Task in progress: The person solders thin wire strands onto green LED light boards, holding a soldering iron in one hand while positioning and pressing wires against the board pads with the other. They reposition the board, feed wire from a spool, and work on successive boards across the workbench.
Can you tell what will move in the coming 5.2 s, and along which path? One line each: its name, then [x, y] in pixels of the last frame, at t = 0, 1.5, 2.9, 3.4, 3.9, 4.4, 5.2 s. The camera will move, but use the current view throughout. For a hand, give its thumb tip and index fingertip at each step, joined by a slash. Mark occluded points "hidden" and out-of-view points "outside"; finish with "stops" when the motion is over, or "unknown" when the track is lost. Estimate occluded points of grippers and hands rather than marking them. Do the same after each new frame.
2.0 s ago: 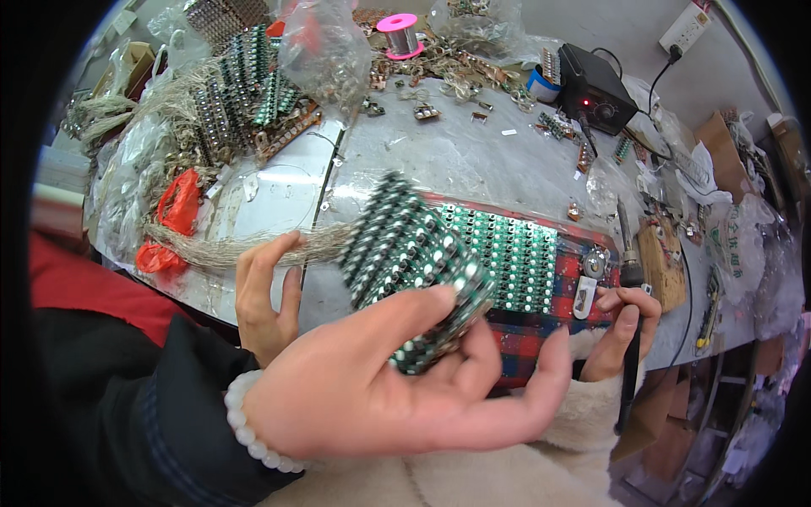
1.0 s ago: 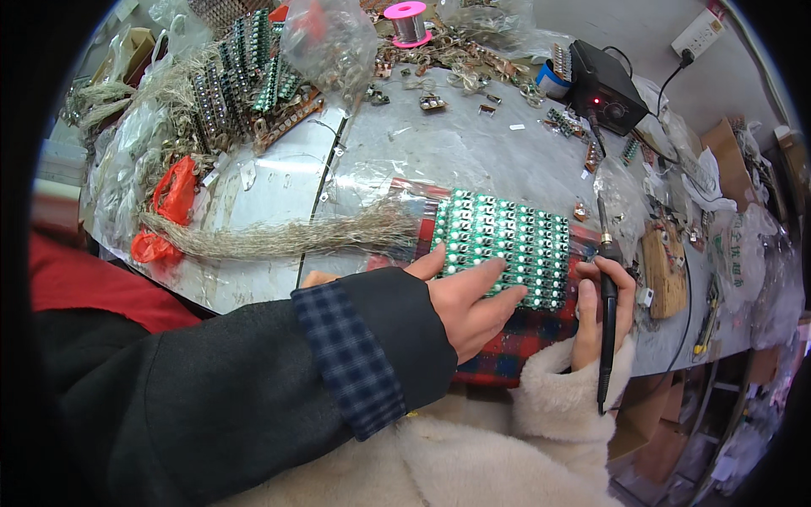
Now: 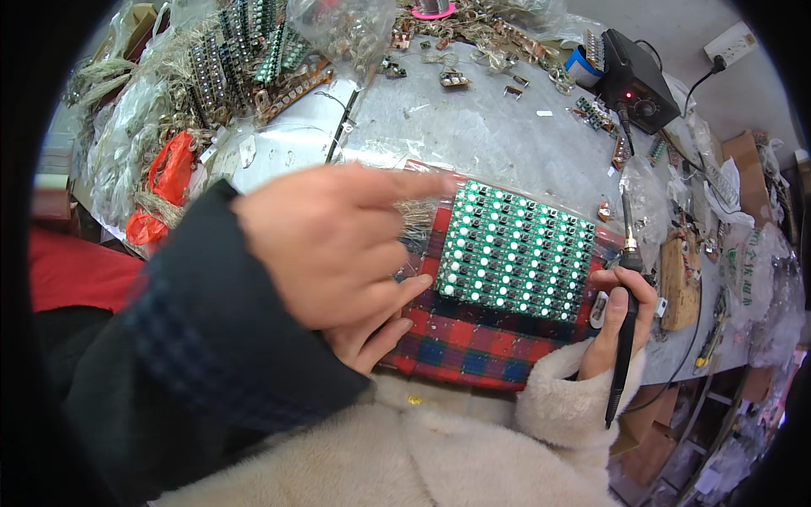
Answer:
black soldering iron: [630, 261] [681, 301] [669, 278] [649, 260] stops
short piece of solder wire: hidden hidden hidden [306, 178] [310, 184] [316, 194] [316, 200]
left hand: [398, 296]/[410, 281] [327, 235]/[330, 215] [287, 155]/[289, 142] [275, 193]/[284, 179] [279, 194]/[288, 183] [279, 196]/[286, 188] [282, 195]/[289, 189]
right hand: [617, 292]/[618, 272] [687, 353]/[683, 313] [667, 311]/[669, 286] [647, 289]/[647, 268] stops

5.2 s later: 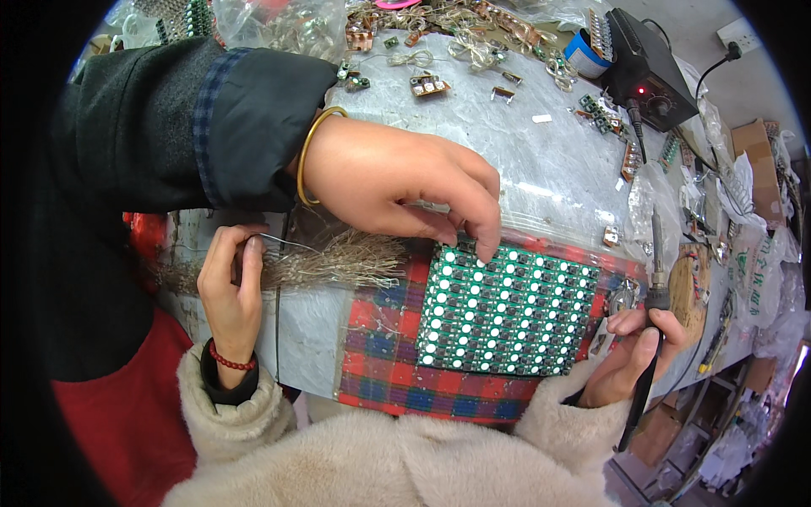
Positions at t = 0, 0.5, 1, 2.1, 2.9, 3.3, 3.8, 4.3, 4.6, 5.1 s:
short piece of solder wire: [286, 242] [287, 246] [288, 249] [284, 245] [293, 226] [287, 227] [280, 229] [287, 232] stops

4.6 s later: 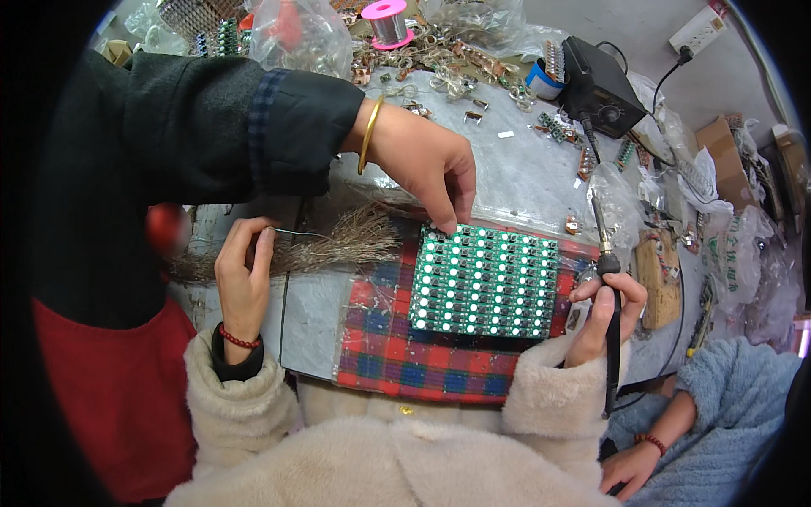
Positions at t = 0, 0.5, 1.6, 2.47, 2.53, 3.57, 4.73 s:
black soldering iron: [608, 265] [607, 264] [507, 297] [667, 235] [667, 236] [623, 273] [508, 224]
bundle of thin silver wires: [291, 257] [291, 257] [291, 257] [291, 257] [291, 257] [255, 273] [294, 281]
short piece of solder wire: [295, 232] [296, 232] [376, 355] hidden hidden hidden hidden
left hand: [265, 231]/[268, 226] [265, 231]/[267, 227] [313, 324]/[337, 302] [95, 72]/[101, 68] [96, 75]/[101, 75] [369, 275]/[386, 208] [289, 254]/[292, 243]
right hand: [605, 292]/[609, 275] [605, 291]/[608, 275] [442, 385]/[488, 343] [680, 294]/[659, 259] [685, 296]/[659, 265] [629, 315]/[610, 292] [471, 297]/[480, 270]

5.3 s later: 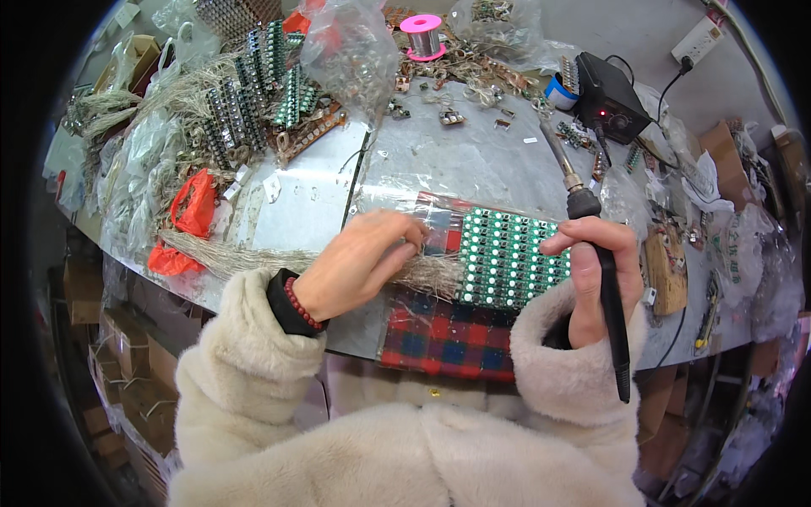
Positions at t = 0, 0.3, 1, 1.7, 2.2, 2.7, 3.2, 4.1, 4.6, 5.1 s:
black soldering iron: [583, 205] [562, 192] [543, 184] [540, 180] [519, 198] [659, 248] [674, 282] [606, 284] [559, 218] [537, 222]
thin LED wire strand: [422, 245] [451, 220] [501, 235] [487, 251] [486, 246] [424, 242] [428, 231] [415, 229] [459, 259] [473, 266]
small white battery tester: [596, 300] [596, 300] [596, 300] [596, 300] [596, 300] [596, 300] [596, 300] [588, 305] [518, 261] [496, 262]
left hand: [410, 240]/[417, 236] [429, 226]/[436, 215] [475, 249]/[482, 233] [471, 260]/[473, 246] [470, 260]/[462, 250] [417, 257]/[412, 248] [414, 228]/[418, 228] [401, 227]/[406, 227] [439, 265]/[442, 255] [450, 272]/[445, 264]
right hand: [577, 249]/[566, 226] [523, 256]/[542, 217] [511, 244]/[537, 208] [501, 248]/[524, 211] [501, 251]/[512, 230] [672, 280]/[656, 265] [656, 301]/[656, 287] [576, 331]/[590, 299] [509, 300]/[535, 247] [484, 302]/[515, 249]

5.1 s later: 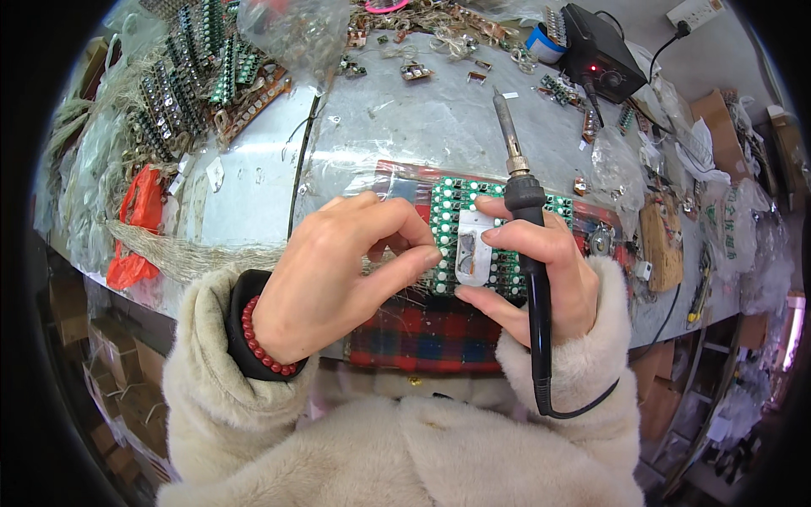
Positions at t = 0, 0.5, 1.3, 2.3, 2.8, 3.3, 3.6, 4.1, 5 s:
black soldering iron: [525, 195] [526, 195] [571, 195] [521, 170] [625, 189] [565, 195] [576, 221] [565, 221] [553, 155]
thin LED wire strand: [446, 251] [444, 252] [443, 241] [459, 222] [429, 180] [432, 183] [433, 186] [435, 188] [464, 210]
small white battery tester: [474, 247] [474, 249] [515, 243] stops
left hand: [419, 259]/[412, 251] [421, 266]/[411, 253] [421, 260]/[416, 240] [426, 224]/[426, 211] [413, 191]/[405, 180] [412, 194]/[402, 183] [410, 198]/[402, 186] [415, 202]/[409, 188] [438, 226]/[440, 206]
right hand: [462, 292]/[499, 233] [463, 295]/[500, 236] [508, 283]/[544, 237] [477, 246]/[503, 211] [634, 252]/[620, 203] [578, 249]/[572, 204] [584, 246]/[609, 209] [573, 241]/[608, 214] [506, 240]/[524, 190]

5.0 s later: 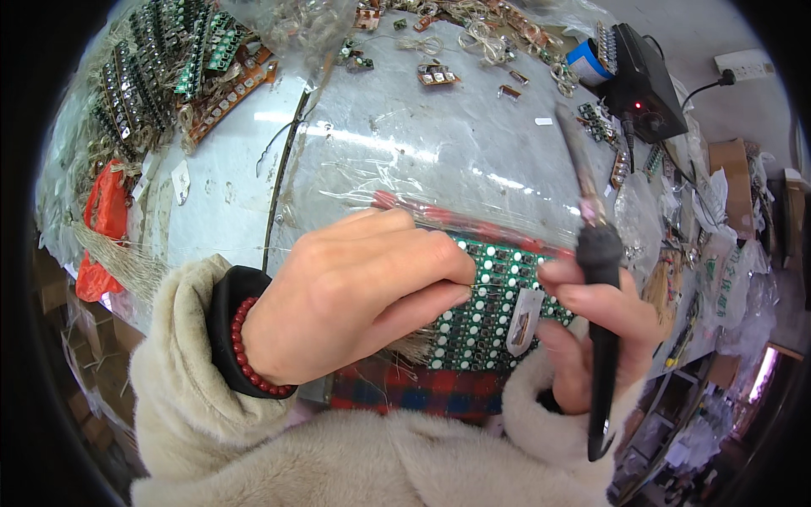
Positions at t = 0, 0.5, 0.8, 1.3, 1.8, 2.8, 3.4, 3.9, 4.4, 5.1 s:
black soldering iron: [599, 248] [543, 248] [536, 239] [532, 243] [533, 237] [593, 299] [579, 315] [578, 313] [575, 313] [566, 312]
thin LED wire strand: [478, 286] [483, 297] [480, 293] [475, 281] [475, 284] [441, 233] stops
left hand: [444, 296]/[451, 280] [438, 308]/[457, 286] [436, 304]/[447, 284] [437, 290]/[445, 274] [438, 292]/[445, 277] [411, 244]/[399, 234] [418, 243]/[406, 232] [423, 244]/[410, 234] stops
right hand: [520, 329]/[559, 295] [492, 310]/[522, 309] [486, 303]/[516, 285] [475, 315]/[514, 287] [478, 298]/[518, 278] [600, 371]/[605, 313] [612, 363]/[631, 314] [609, 359]/[631, 312] [608, 356]/[627, 311] [596, 354]/[622, 309]

